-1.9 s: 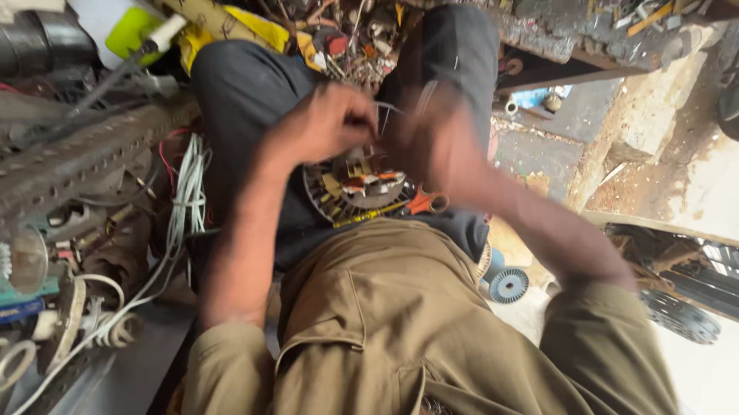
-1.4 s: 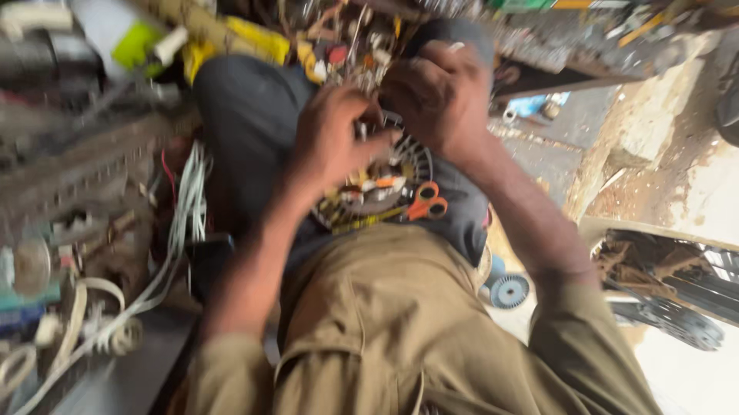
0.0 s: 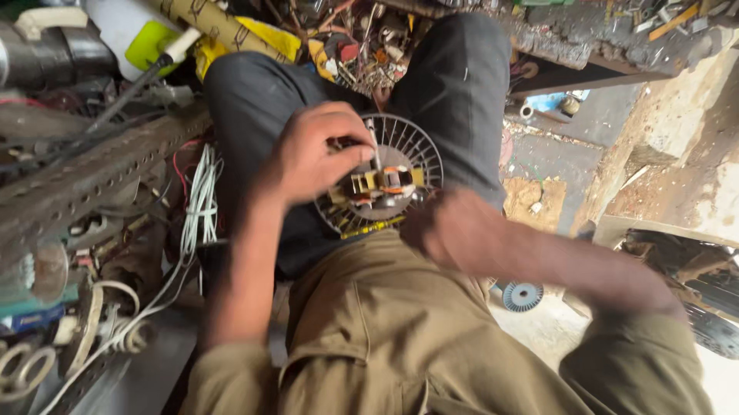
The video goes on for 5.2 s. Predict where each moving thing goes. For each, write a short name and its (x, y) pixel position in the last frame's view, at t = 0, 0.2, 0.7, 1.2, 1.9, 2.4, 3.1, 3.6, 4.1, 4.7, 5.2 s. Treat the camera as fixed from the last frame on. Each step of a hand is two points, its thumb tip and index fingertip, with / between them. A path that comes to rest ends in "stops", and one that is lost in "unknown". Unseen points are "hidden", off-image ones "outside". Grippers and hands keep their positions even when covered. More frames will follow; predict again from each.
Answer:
thin copper winding wire: hidden hidden (444, 122) (436, 113) (424, 98) (441, 99) (467, 101) (421, 102) (417, 100) (413, 98) (415, 91)
fan motor stator with shaft: (382, 183) (384, 182) (390, 180) (384, 180) (399, 184) (383, 182) (398, 179) (392, 179) (381, 179) (385, 180) (378, 188)
left hand: (379, 152)/(382, 143) (382, 201)/(391, 184) (380, 195)/(381, 181) (383, 153)/(381, 148) (380, 177)/(380, 167) (382, 149)/(382, 139) (389, 197)/(394, 186) (382, 174)/(382, 166) (380, 143)/(381, 131) (382, 151)/(382, 141) (389, 154)/(385, 142)
right hand: (434, 228)/(439, 225) (424, 153)/(425, 141) (439, 215)/(434, 205) (427, 207)/(427, 209) (435, 214)/(426, 207) (426, 219)/(427, 214) (450, 191)/(449, 181) (446, 231)/(428, 223) (413, 179)/(415, 176) (417, 216)/(408, 208) (410, 168)/(406, 158)

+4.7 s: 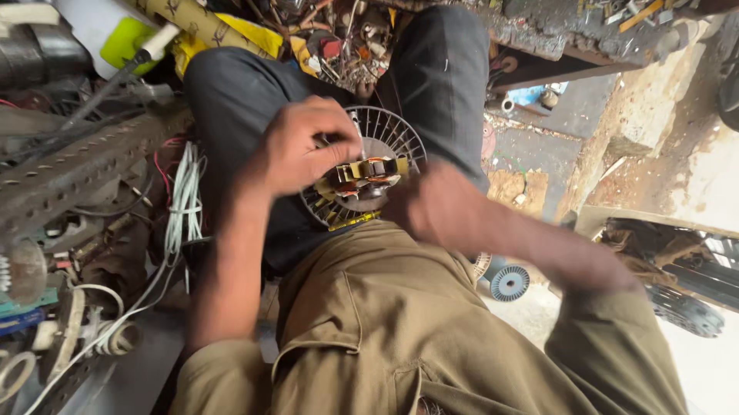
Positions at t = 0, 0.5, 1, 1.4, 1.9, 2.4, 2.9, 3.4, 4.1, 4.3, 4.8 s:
thin copper winding wire: (394, 92) (395, 85) (397, 78) (398, 73) (401, 77) (403, 81) (406, 85) (396, 89) stops
left hand: (365, 144)/(365, 135) (372, 148)/(368, 136) (376, 128)/(359, 117) (387, 191)/(385, 177) (365, 183)/(369, 166) (382, 196)/(386, 180) (358, 172)/(363, 162) (371, 148)/(365, 139) (377, 198)/(382, 181) (381, 130)/(367, 126) (375, 183)/(378, 180)
right hand: (401, 207)/(392, 200) (393, 161)/(389, 151) (383, 115)/(389, 107) (386, 122)/(381, 110) (396, 143)/(402, 134) (422, 155)/(426, 148) (420, 204)/(417, 196) (412, 200)/(413, 196) (417, 155)/(424, 147) (376, 98)/(385, 88) (385, 129)/(387, 118)

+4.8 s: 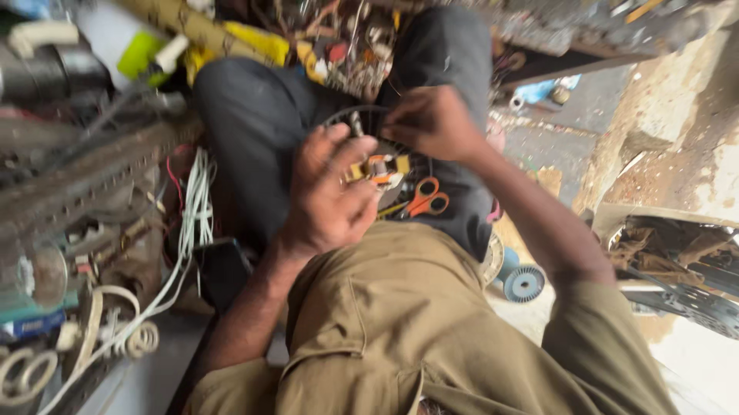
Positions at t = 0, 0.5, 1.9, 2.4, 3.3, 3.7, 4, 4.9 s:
thin copper winding wire: (395, 90) (441, 63) hidden hidden hidden hidden hidden hidden
fan motor stator with shaft: (378, 171) (377, 173) (361, 178) (361, 178) (361, 178) (368, 155) (374, 153) (359, 164)
left hand: (375, 188)/(378, 185) (375, 199)/(380, 182) (279, 130)/(271, 129) (277, 129)/(270, 128) (278, 120)/(264, 105) (363, 170)/(355, 152) (367, 171)/(359, 152) (387, 112)/(371, 102)
right hand: (386, 134)/(388, 123) (424, 173)/(421, 165) (634, 208)/outside (647, 194)/outside (481, 144)/(484, 117) (374, 155)/(351, 143) (374, 152)/(362, 153) (368, 97)/(358, 87)

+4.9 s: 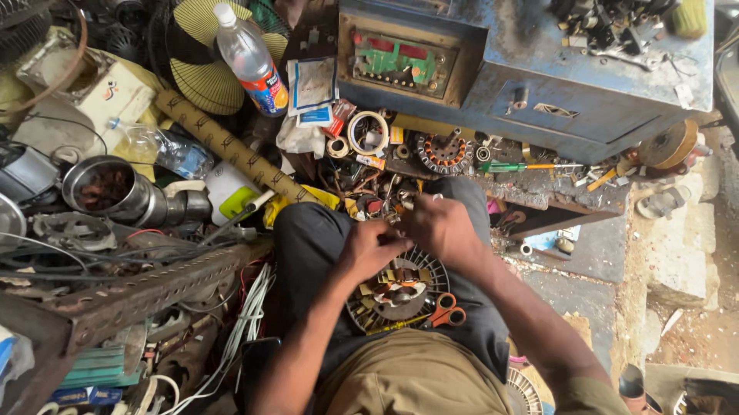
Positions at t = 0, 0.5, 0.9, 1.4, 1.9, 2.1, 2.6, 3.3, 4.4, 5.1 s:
thin copper winding wire: hidden (449, 221) (445, 220) (440, 218) (435, 217) (429, 208) hidden hidden (428, 217) (425, 205)
fan motor stator with shaft: (394, 286) (407, 291) (397, 295) (413, 287) (406, 290) (408, 286) (409, 285) (405, 293) (410, 284) (413, 282)
left hand: (417, 245)/(406, 238) (407, 310)/(411, 298) (415, 263)/(399, 253) (409, 266)/(405, 265) (412, 307)/(411, 291) (402, 301)/(400, 296) (395, 267)/(392, 262) (412, 252)/(399, 243) (410, 299)/(411, 291) (405, 266)/(407, 262)
right hand: (404, 235)/(397, 228) (452, 295)/(453, 287) (420, 238)/(418, 234) (408, 238)/(411, 231) (421, 269)/(426, 260) (412, 251)/(418, 242) (410, 225)/(418, 217) (411, 235)/(412, 231) (421, 255)/(423, 248) (413, 243)/(413, 236)

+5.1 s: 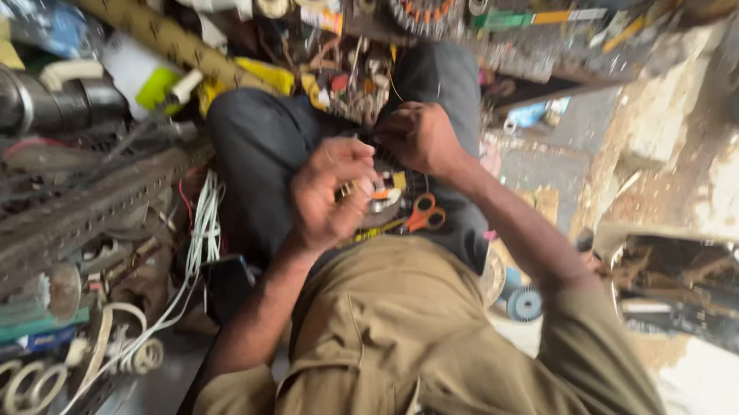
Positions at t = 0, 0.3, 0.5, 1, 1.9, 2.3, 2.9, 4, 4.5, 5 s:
thin copper winding wire: (394, 86) (395, 90) (396, 93) (399, 99) (399, 102) (399, 104) hidden hidden hidden hidden
fan motor stator with shaft: (380, 190) (364, 191) (376, 189) (371, 190) (373, 198) (379, 189) (371, 198) (367, 203) stops
left hand: (369, 176)/(370, 171) (358, 165)/(360, 157) (372, 204)/(371, 189) (367, 199)/(358, 167) (388, 155)/(370, 147) (371, 208)/(369, 200) (351, 221)/(363, 207) (339, 221)/(341, 208) (363, 200)/(364, 181) (379, 215)/(385, 199)
right hand: (380, 140)/(379, 130) (401, 227)/(399, 222) (393, 161)/(395, 150) (418, 220)/(417, 212) (381, 130)/(383, 127) (386, 166)/(383, 158) (389, 200)/(386, 192) (368, 143)/(371, 113) (365, 148)/(393, 91) (366, 150)/(390, 90)

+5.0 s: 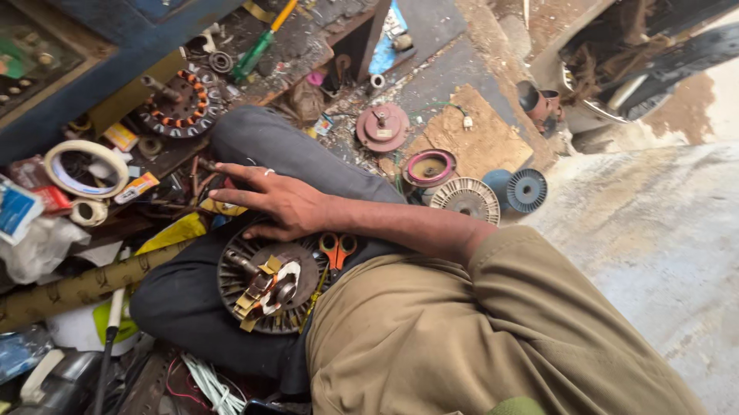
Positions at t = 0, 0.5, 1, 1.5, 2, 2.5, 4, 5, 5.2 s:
fan motor stator with shaft: (267, 288) (267, 288) (267, 288) (271, 277) (272, 278) (269, 276) (278, 286) (272, 270) (273, 268)
left hand: (308, 267)/(299, 252) (300, 273)/(290, 261) (296, 310)/(284, 302) (266, 290)/(254, 291) (267, 288)/(258, 278) (288, 282)/(262, 272) (255, 250)/(242, 246) (286, 284)/(283, 273) (305, 285)/(287, 270)
right hand: (239, 240)/(197, 192) (237, 239)/(196, 190) (238, 239)/(198, 190) (235, 235)/(196, 183) (262, 274)/(231, 277) (258, 270)/(248, 269) (253, 233)/(246, 226) (317, 269)/(306, 267) (282, 251)/(274, 246)

